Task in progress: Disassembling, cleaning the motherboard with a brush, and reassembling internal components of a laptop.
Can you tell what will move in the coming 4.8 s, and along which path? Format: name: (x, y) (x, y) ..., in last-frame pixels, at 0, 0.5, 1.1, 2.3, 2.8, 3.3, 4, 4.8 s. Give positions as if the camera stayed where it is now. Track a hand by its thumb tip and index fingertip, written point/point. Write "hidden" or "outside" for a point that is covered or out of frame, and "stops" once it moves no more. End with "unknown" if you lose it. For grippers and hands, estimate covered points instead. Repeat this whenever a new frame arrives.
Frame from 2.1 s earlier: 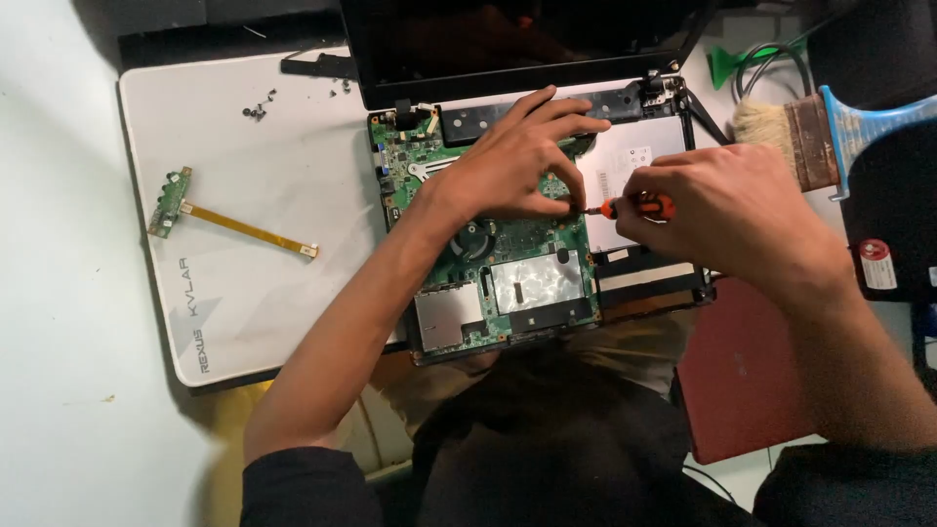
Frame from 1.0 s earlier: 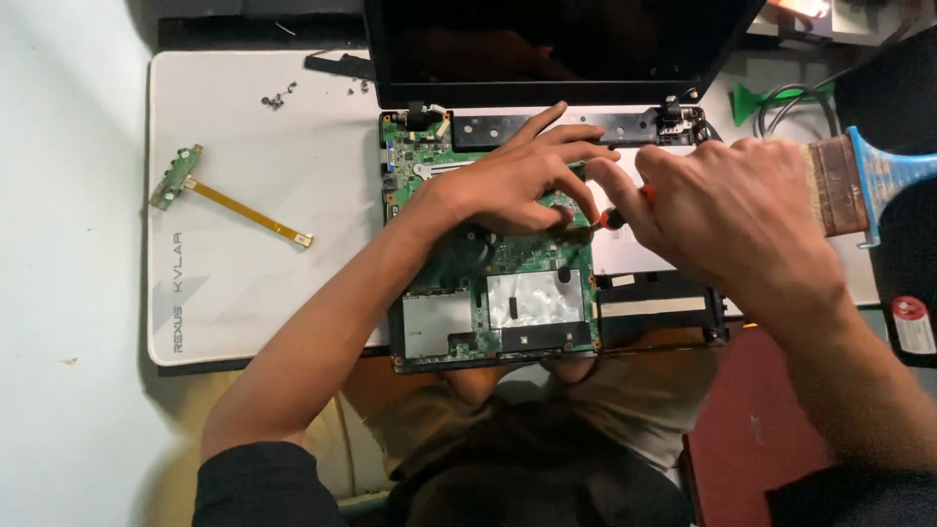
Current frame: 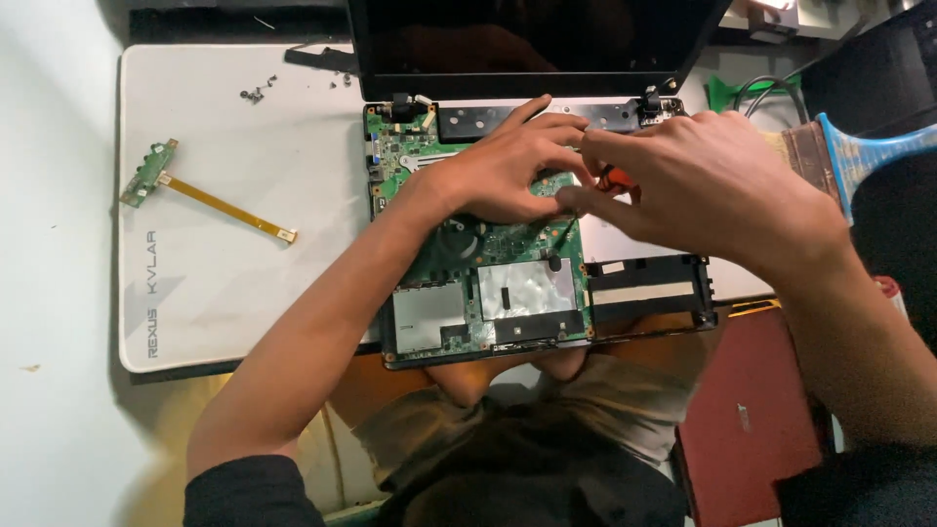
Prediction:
orange and black screwdriver: (612, 179) (614, 176) (652, 164) (626, 168) (665, 156) (695, 129) (746, 210) hidden
silver optical drive: (630, 220) (630, 220) (630, 220) (630, 220) (630, 220) (630, 220) (630, 220) (639, 193)
opened black laptop with exposed motherboard: (527, 154) (527, 154) (527, 154) (527, 154) (527, 154) (527, 154) (527, 154) (556, 153)
left hand: (572, 210)/(593, 194) (566, 209)/(586, 199) (564, 213)/(582, 197) (565, 214)/(590, 198) (570, 212)/(590, 200) (580, 169)/(571, 168) (441, 89)/(431, 121) (466, 201)/(414, 125)
right hand: (570, 200)/(595, 169) (582, 211)/(586, 150) (605, 204)/(596, 156) (575, 209)/(613, 152) (609, 192)/(617, 169) (671, 145)/(673, 121) (720, 217)/(730, 196) (649, 198)/(716, 207)

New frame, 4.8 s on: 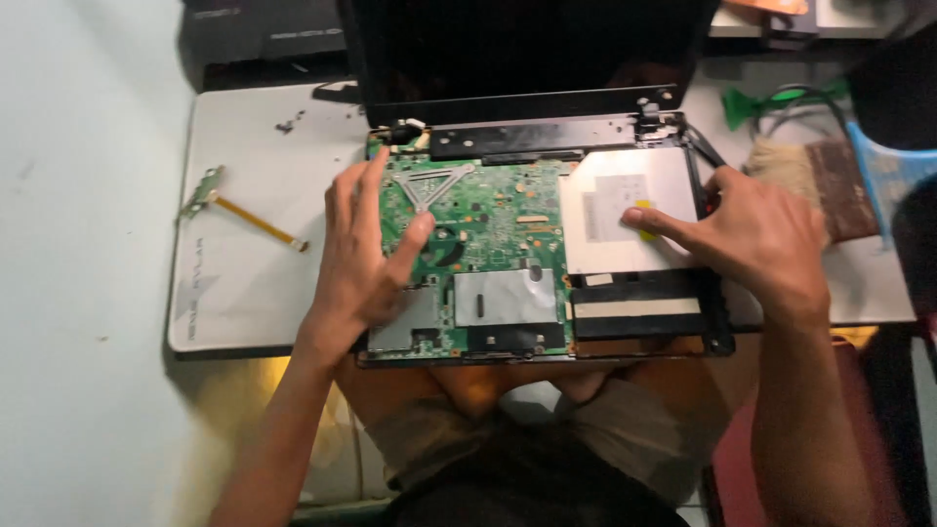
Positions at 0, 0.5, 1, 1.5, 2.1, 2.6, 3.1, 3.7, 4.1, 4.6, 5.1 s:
orange and black screwdriver: hidden hidden hidden hidden hidden hidden (801, 201) (801, 201) (801, 201) (753, 209) (663, 173)
silver optical drive: (630, 211) (631, 213) (651, 199) (693, 199) (743, 205) (737, 206) (870, 198) (872, 161) (856, 158) (854, 170) (854, 170)
opened black laptop with exposed motherboard: (530, 173) (517, 173) (520, 163) (513, 162) (520, 159) (526, 159) (543, 157) (533, 163) (524, 165) stops
left hand: (423, 217)/(386, 152) (446, 245)/(415, 192) (436, 239)/(411, 199) (435, 241)/(417, 205) (442, 249)/(440, 209) (627, 361)/(641, 264) (617, 361)/(641, 271) (629, 375)/(649, 270) (671, 363)/(653, 265) (590, 374)/(561, 289) (578, 374)/(559, 297)
right hand: (629, 216)/(715, 225) (626, 184)/(698, 186) (668, 170)/(684, 177) (734, 146)/(720, 166) (779, 151)/(767, 167) (779, 147)/(763, 168) outside (909, 98)/outside (877, 147)/outside (758, 228)/(763, 183) (667, 189)/(696, 161)

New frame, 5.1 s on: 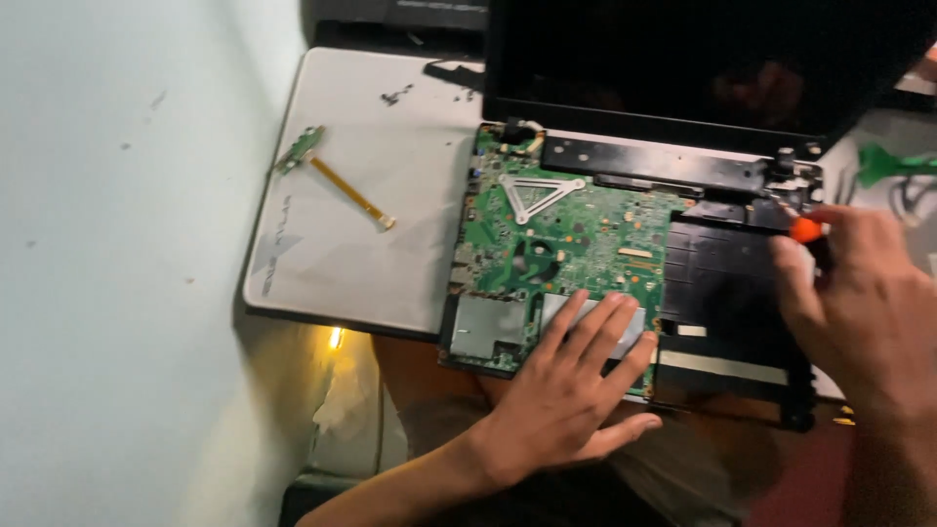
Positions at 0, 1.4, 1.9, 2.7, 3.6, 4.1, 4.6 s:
orange and black screwdriver: (807, 233) (748, 245) outside outside outside outside outside
opened black laptop with exposed motherboard: (644, 183) (625, 164) (735, 214) (718, 221) (679, 224) (651, 144) (668, 144)
small green circuit board: hidden hidden outside (871, 12) outside outside outside
left hand: (661, 421)/(653, 337) outside (804, 137)/(697, 82) (733, 277)/(726, 212) (665, 324)/(656, 257) stops
right hand: (783, 242)/(821, 218) (713, 248)/(748, 247) outside/(911, 294) (871, 24)/outside (831, 181)/outside unknown

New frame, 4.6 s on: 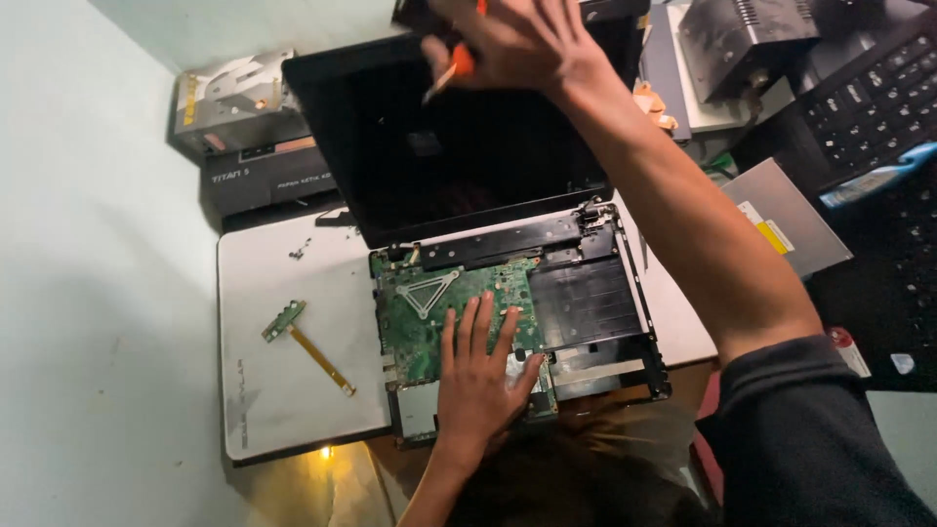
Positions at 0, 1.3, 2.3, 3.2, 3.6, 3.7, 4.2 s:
orange and black screwdriver: (461, 62) (659, 278) stops
silver optical drive: (776, 227) (776, 227) (776, 227) (726, 240) (717, 247) (706, 252) (706, 252)
small green circuit board: (419, 15) (569, 275) (578, 286) (579, 283) (576, 284) (578, 287) (545, 260)
wide brush with blue handle: (857, 190) (857, 190) (857, 190) (857, 190) (857, 232) (870, 228) (805, 248)
left hand: (541, 356)/(516, 308) (558, 286)/(551, 293) (565, 297)/(559, 297) (565, 297)/(554, 303) (563, 300)/(554, 302) (565, 302)/(555, 299) (545, 280)/(541, 263)
right hand: (427, 59)/outside (699, 289)/(716, 245) (836, 211)/(830, 211) (761, 254)/(809, 253) (799, 248)/(847, 264) (831, 235)/(874, 275) (799, 268)/(835, 253)

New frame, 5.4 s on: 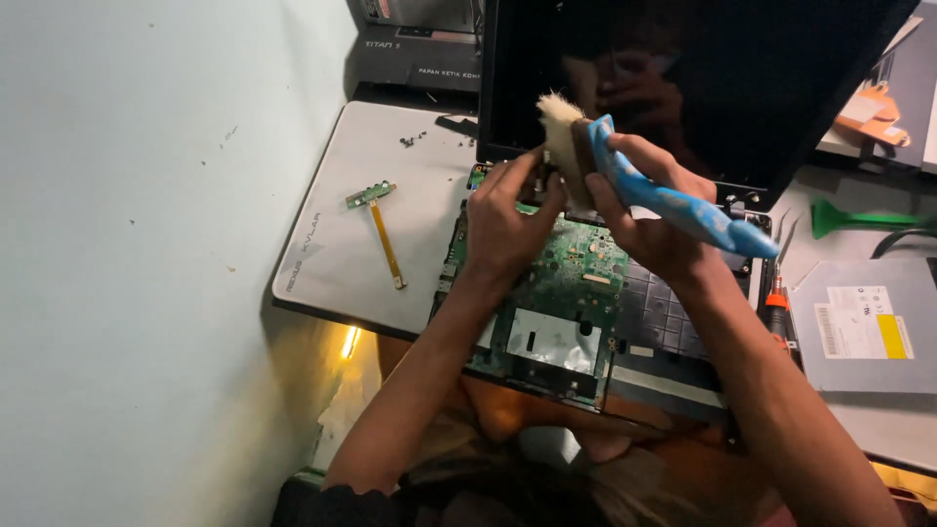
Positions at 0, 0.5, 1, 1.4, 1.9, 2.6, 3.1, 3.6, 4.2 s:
small green circuit board: (545, 173) (440, 167) (432, 180) (385, 167) (413, 162) (420, 170) (419, 171) (412, 167) (419, 172)
wide brush with blue handle: (622, 173) (552, 212) (477, 137) (457, 150) (479, 147) (487, 147) (482, 163) (472, 175) (482, 171)
left hand: (551, 173)/(546, 150) (429, 167)/(430, 147) (436, 189)/(435, 169) (388, 173)/(388, 154) (422, 174)/(406, 149) (426, 183)/(415, 155) (436, 184)/(417, 156) (430, 177)/(407, 149) (422, 173)/(423, 159)
right hand: (594, 172)/(618, 133) (545, 212)/(539, 186) (472, 153)/(479, 118) (450, 173)/(460, 125) (462, 164)/(467, 112) (472, 159)/(482, 106) (478, 171)/(474, 116) (467, 184)/(459, 133) (477, 173)/(465, 122)

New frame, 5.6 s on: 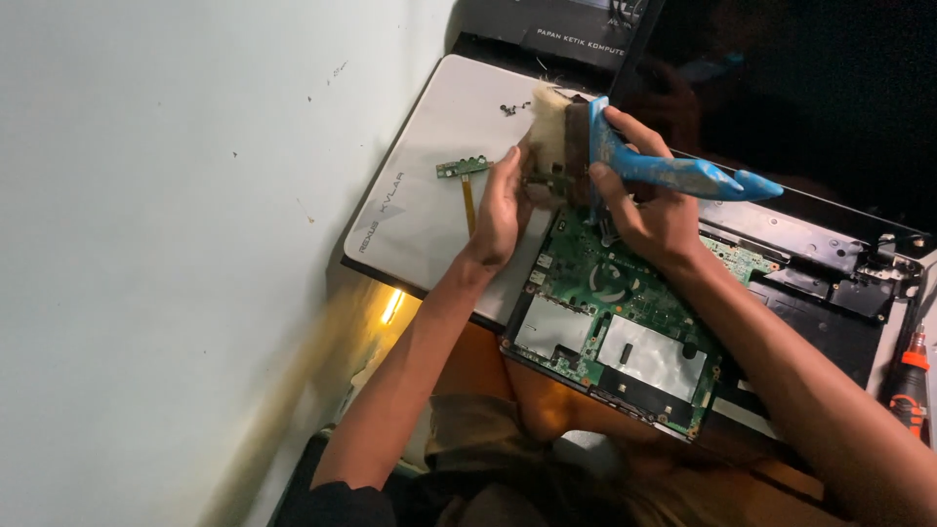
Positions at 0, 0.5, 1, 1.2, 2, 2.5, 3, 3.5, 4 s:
small green circuit board: (545, 179) (555, 196) (541, 182) (546, 179) (520, 135) (519, 131) (511, 117) (518, 145) (539, 136)
wide brush with blue handle: (615, 157) (664, 127) (683, 127) (692, 125) (618, 156) (618, 156) (600, 176) (610, 163) (644, 138)
left hand: (508, 144)/(543, 127) (565, 201)/(563, 136) (557, 189)/(561, 160) (564, 194)/(563, 158) (523, 152)/(503, 119) (517, 148)/(496, 128) (502, 143)/(475, 127) (515, 150)/(496, 137) (537, 161)/(517, 146)
right hand: (593, 163)/(604, 110) (650, 128)/(665, 82) (668, 124)/(683, 79) (682, 121)/(693, 76) (597, 162)/(607, 110) (594, 172)/(602, 121) (579, 186)/(582, 134) (596, 169)/(602, 123) (615, 155)/(642, 97)

